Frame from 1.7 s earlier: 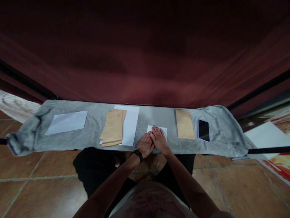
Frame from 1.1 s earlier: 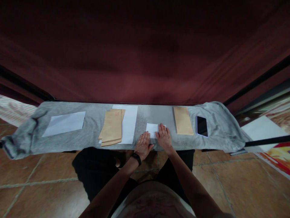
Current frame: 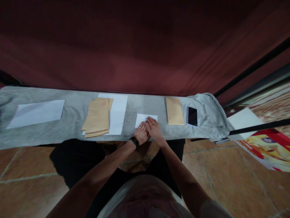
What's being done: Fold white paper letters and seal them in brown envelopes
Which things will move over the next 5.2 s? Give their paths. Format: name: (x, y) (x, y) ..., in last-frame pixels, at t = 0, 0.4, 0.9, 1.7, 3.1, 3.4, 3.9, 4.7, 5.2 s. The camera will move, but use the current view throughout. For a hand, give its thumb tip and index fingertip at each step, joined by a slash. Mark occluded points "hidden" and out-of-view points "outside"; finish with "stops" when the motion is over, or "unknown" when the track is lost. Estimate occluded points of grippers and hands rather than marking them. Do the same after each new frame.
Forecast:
left hand: (150, 133)/(151, 125) (149, 134)/(150, 125) (148, 127)/(148, 120) (143, 123)/(144, 116) (140, 124)/(138, 116) (145, 129)/(145, 121) (142, 129)/(138, 120) (145, 126)/(147, 118) (144, 122)/(142, 115)
right hand: (148, 125)/(146, 119) (148, 124)/(147, 119) (150, 125)/(150, 118) (144, 122)/(145, 116) (152, 125)/(155, 118) (146, 130)/(146, 122) (150, 129)/(154, 122) (146, 124)/(147, 118) (147, 122)/(150, 115)

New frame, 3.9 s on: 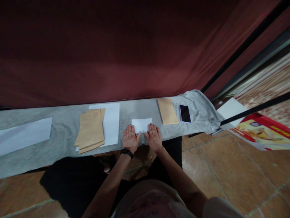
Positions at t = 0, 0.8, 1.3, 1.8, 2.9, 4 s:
left hand: (139, 134)/(133, 126) (141, 131)/(142, 123) (139, 127)/(136, 120) (136, 128)/(131, 121) (145, 135)/(146, 128) (140, 130)/(139, 122)
right hand: (146, 133)/(149, 125) (141, 129)/(141, 123) (142, 126)/(144, 119) (146, 126)/(150, 119) (147, 137)/(148, 129) (141, 130)/(140, 123)

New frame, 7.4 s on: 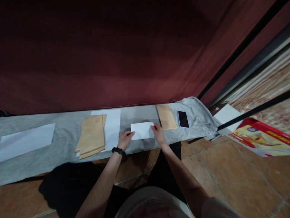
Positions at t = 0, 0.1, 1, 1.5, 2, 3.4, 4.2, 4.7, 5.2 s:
left hand: (134, 132)/(134, 135) (135, 133)/(134, 136) (135, 133)/(134, 129) (143, 139)/(142, 131) (142, 139)/(141, 131) (145, 136)/(145, 128) (138, 135)/(134, 127) (138, 138)/(137, 130) (136, 140)/(140, 135)
right hand: (152, 126)/(151, 127) (151, 127)/(151, 128) (143, 136)/(142, 130) (142, 140)/(141, 131) (143, 138)/(141, 131) (148, 135)/(147, 129) (146, 132)/(148, 124) (143, 138)/(143, 130) (146, 140)/(145, 132)

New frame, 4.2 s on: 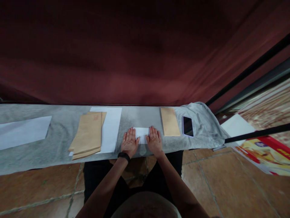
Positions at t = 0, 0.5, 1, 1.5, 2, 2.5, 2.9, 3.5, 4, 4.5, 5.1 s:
left hand: (138, 138)/(134, 130) (137, 143)/(137, 133) (135, 144)/(140, 138) (134, 131)/(133, 131) (135, 136)/(134, 128) (138, 137)/(139, 130) (143, 141)/(144, 132) (144, 141)/(142, 132) (139, 142)/(141, 132) (136, 140)/(134, 131) (143, 139)/(143, 130)
right hand: (147, 136)/(150, 128) (143, 143)/(144, 134) (145, 146)/(146, 137) (155, 133)/(153, 133) (154, 130)/(153, 128) (147, 137)/(146, 131) (146, 140)/(148, 132) (150, 140)/(152, 132) (140, 139)/(141, 132) (143, 139)/(146, 131) (147, 139)/(150, 131)

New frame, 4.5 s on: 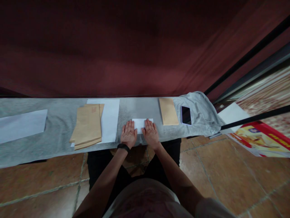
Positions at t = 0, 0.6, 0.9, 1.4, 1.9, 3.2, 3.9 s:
left hand: (136, 130)/(133, 122) (143, 129)/(142, 120) (142, 128)/(139, 120) (140, 128)/(138, 119) (137, 128)/(134, 120) (142, 136)/(142, 128) (143, 133)/(142, 125)
right hand: (143, 129)/(145, 121) (146, 129)/(149, 121) (146, 129)/(149, 121) (143, 127)/(145, 120) (145, 127)/(148, 120) (146, 132)/(145, 125) (148, 134)/(148, 126)

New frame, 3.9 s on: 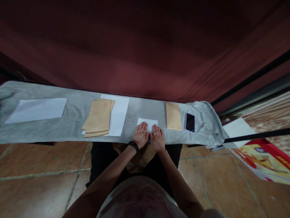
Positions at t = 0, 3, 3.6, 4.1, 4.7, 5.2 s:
left hand: (147, 133)/(147, 125) (110, 121)/(115, 114) (141, 126)/(140, 121) (124, 120)/(122, 117) (132, 122)/(129, 115) (138, 120)/(141, 116)
right hand: (151, 134)/(153, 127) (151, 133)/(152, 126) (152, 129)/(154, 122) (121, 156)/(117, 147) (117, 160)/(115, 147) (147, 130)/(148, 122)

